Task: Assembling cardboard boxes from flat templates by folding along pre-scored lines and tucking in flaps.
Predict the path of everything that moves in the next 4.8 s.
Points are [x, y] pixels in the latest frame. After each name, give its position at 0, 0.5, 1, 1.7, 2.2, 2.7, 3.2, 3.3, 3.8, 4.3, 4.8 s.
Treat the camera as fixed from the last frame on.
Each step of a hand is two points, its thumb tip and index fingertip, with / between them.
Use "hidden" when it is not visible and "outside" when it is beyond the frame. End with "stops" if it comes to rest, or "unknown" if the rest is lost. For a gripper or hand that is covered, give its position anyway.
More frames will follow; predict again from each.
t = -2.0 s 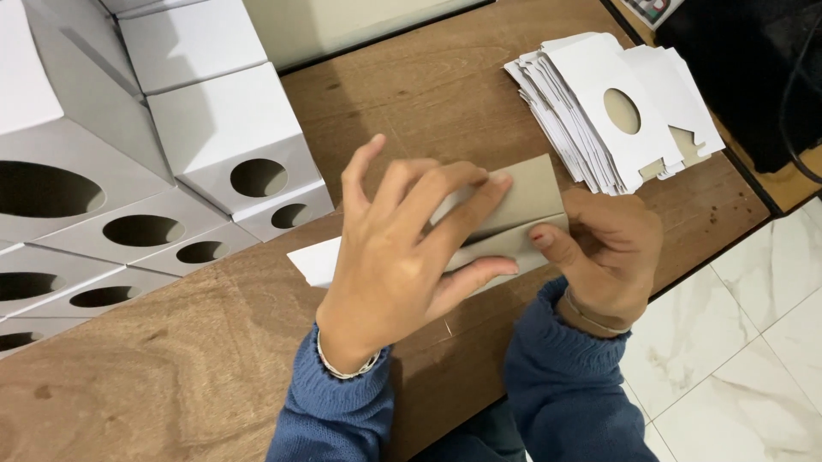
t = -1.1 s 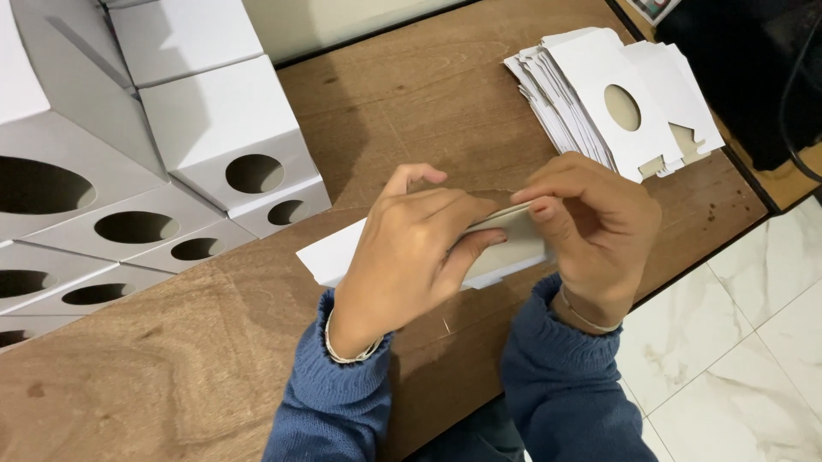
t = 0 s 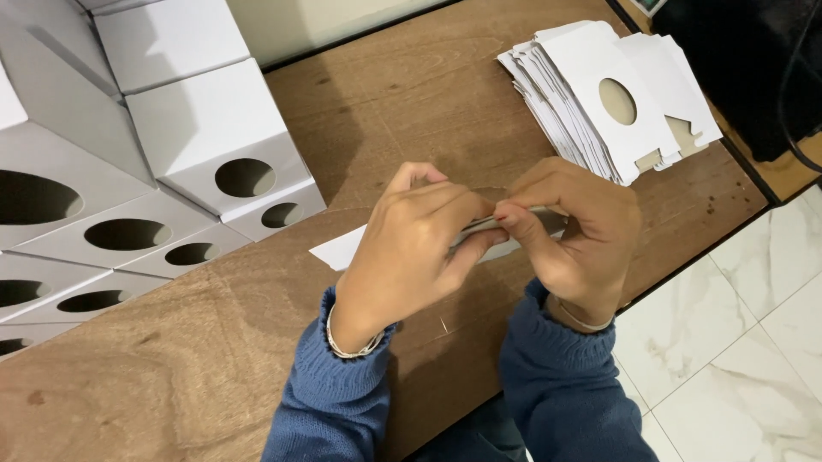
white cardboard box template: [473, 234] [474, 251] [485, 259] [491, 266] [479, 245] [508, 258] [488, 252] [489, 254] [509, 269] [504, 260] [513, 262]
left hand: [501, 226]/[485, 226] [485, 239]/[452, 241] [503, 231]/[480, 228] [507, 224]/[480, 231] [468, 208]/[456, 238] [528, 218]/[492, 241] [487, 219]/[471, 242] [485, 213]/[476, 239] [531, 253]/[493, 249] [501, 218]/[495, 235] [526, 243]/[484, 246]
right hand: [499, 204]/[500, 217] [505, 205]/[507, 216] [503, 206]/[512, 222] [498, 212]/[502, 221] [473, 233]/[483, 224] [517, 222]/[524, 230] [490, 236]/[496, 232] [496, 232]/[505, 237] [537, 244]/[535, 245] [506, 240]/[521, 236] [528, 245]/[540, 243]

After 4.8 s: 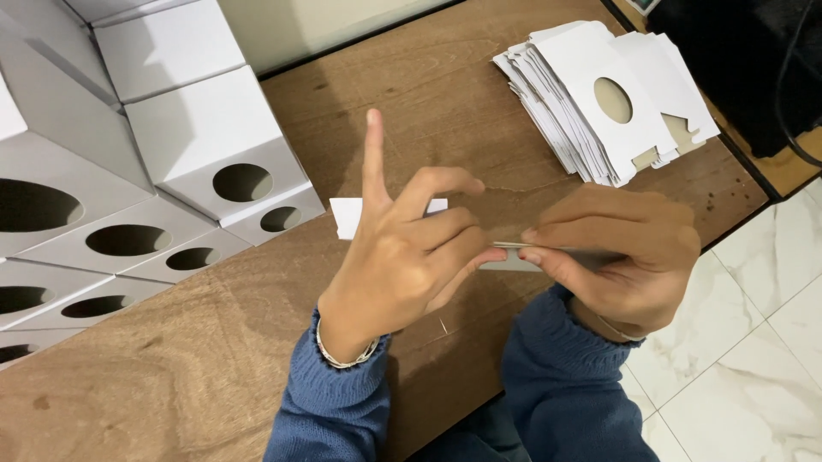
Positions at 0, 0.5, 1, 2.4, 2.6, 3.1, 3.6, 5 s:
white cardboard box template: [503, 261] [493, 259] [493, 260] [498, 248] [503, 250] [496, 250] [503, 251] [472, 266]
left hand: [515, 242]/[475, 245] [496, 247]/[465, 243] [492, 253]/[460, 244] [489, 235]/[469, 248] [496, 240]/[476, 246] [483, 242]/[454, 245] [482, 250]/[459, 252] [397, 231]/[445, 271]
right hand: [518, 244]/[530, 241] [517, 236]/[527, 233] [528, 236]/[538, 235] [568, 199]/[540, 220] [584, 211]/[553, 215] [532, 226]/[545, 223] [605, 182]/[584, 191] [506, 239]/[485, 236]

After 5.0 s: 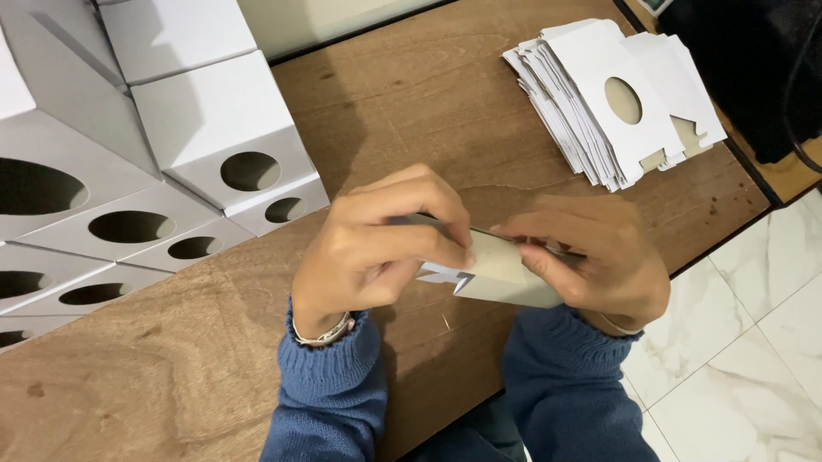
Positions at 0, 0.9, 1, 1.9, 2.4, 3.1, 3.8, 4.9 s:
white cardboard box template: [488, 263] [487, 233] [484, 232] [494, 240] [488, 250] [491, 253] [481, 255] [498, 261]
left hand: [415, 224]/[465, 267] [486, 244]/[472, 166] [474, 238]/[464, 206] [502, 242]/[492, 233] [497, 234]/[484, 242] [496, 220]/[481, 224] [496, 220]/[480, 233] [509, 225]/[501, 230]
right hand: [521, 237]/[499, 233] [544, 207]/[524, 212] [531, 211]/[522, 215] [518, 227]/[521, 242] [498, 227]/[501, 238] [516, 217]/[524, 231] [499, 218]/[504, 230] [529, 220]/[528, 234]

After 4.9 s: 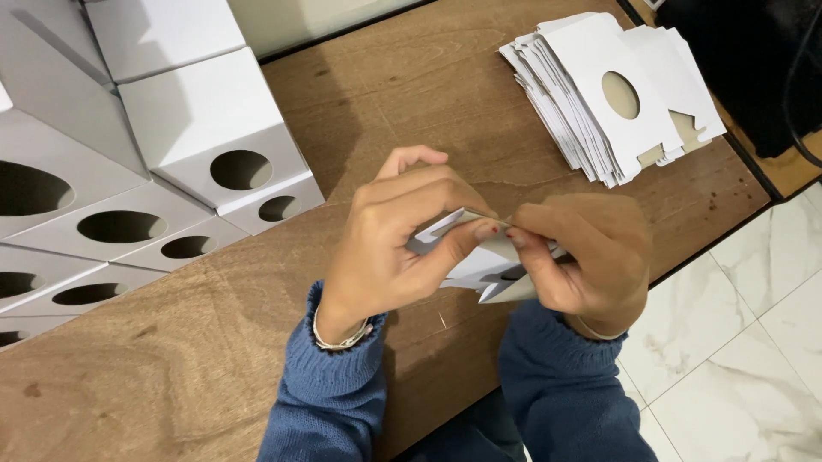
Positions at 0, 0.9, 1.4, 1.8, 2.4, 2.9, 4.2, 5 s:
white cardboard box template: [485, 259] [474, 252] [477, 253] [453, 232] [451, 225] [485, 143] [454, 161] [430, 172]
left hand: [495, 223]/[488, 228] [475, 200]/[475, 222] [484, 200]/[476, 216] [415, 167]/[406, 207] [413, 170]/[416, 192] [394, 147]/[331, 94] [479, 205]/[481, 165] [479, 187]/[467, 158]
right hand: [518, 217]/[518, 231] [487, 213]/[500, 223] [485, 209]/[492, 218] [471, 210]/[472, 195] [482, 213]/[505, 213] [617, 148]/[609, 152] [548, 146]/[548, 130] [550, 161]/[519, 152]

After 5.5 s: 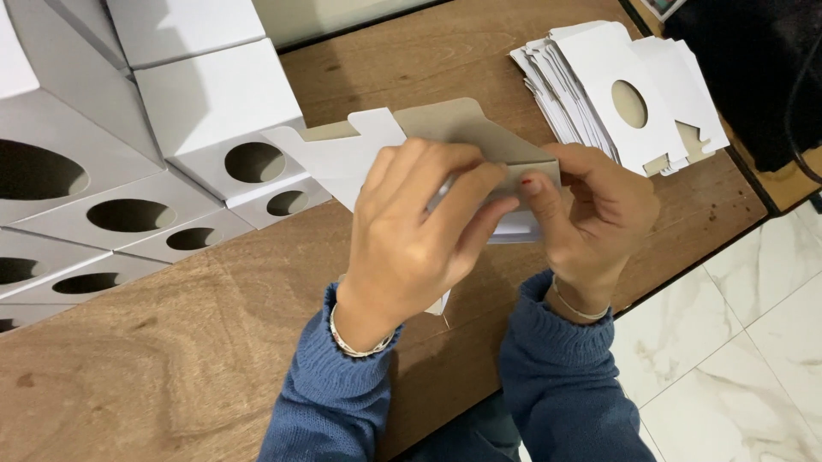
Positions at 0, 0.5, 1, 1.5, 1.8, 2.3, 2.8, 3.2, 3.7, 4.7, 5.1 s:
white cardboard box template: [443, 180] [458, 217] [449, 251] [467, 247] [470, 248] [461, 249] [459, 250] [465, 258] [474, 254] [482, 250] [484, 212]
left hand: [516, 192]/[495, 178] [477, 237]/[440, 136] [448, 241]/[445, 206] [447, 222]/[457, 200] [462, 223]/[472, 205] [457, 224]/[460, 209] [451, 228]/[453, 206] [451, 236]/[464, 221] [446, 235]/[446, 196] [453, 235]/[455, 197] [470, 183]/[448, 165]
right hand: [529, 171]/[532, 157] [548, 209]/[546, 188] [489, 220]/[481, 217] [464, 223]/[485, 209] [465, 224]/[490, 224] [458, 226]/[468, 224] [466, 216]/[465, 219] [502, 229]/[482, 230] [535, 212]/[506, 208] [543, 200]/[531, 206] [549, 155]/[539, 167]

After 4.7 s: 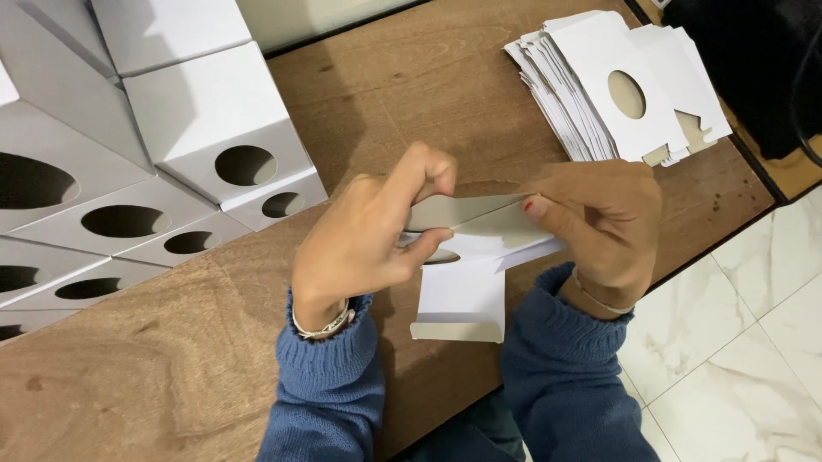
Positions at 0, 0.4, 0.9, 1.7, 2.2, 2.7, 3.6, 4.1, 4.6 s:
white cardboard box template: [469, 246] [468, 208] [467, 193] [488, 241] [485, 220] [487, 207] [485, 211] [483, 223] [487, 227]
left hand: [440, 233]/[439, 194] [448, 180]/[424, 162] [506, 183]/[491, 136] [498, 205]/[503, 195] [471, 196]/[450, 152] [453, 178]/[441, 158] [474, 199]/[471, 180] [489, 212]/[476, 183] [485, 207]/[466, 206]
right hand: [528, 195]/[517, 201] [535, 148]/[526, 162] [526, 180]/[523, 178] [502, 187]/[511, 176] [562, 161]/[562, 156] [591, 134]/[585, 137] [600, 171]/[593, 169] [576, 186]/[576, 191] [559, 200]/[561, 194]

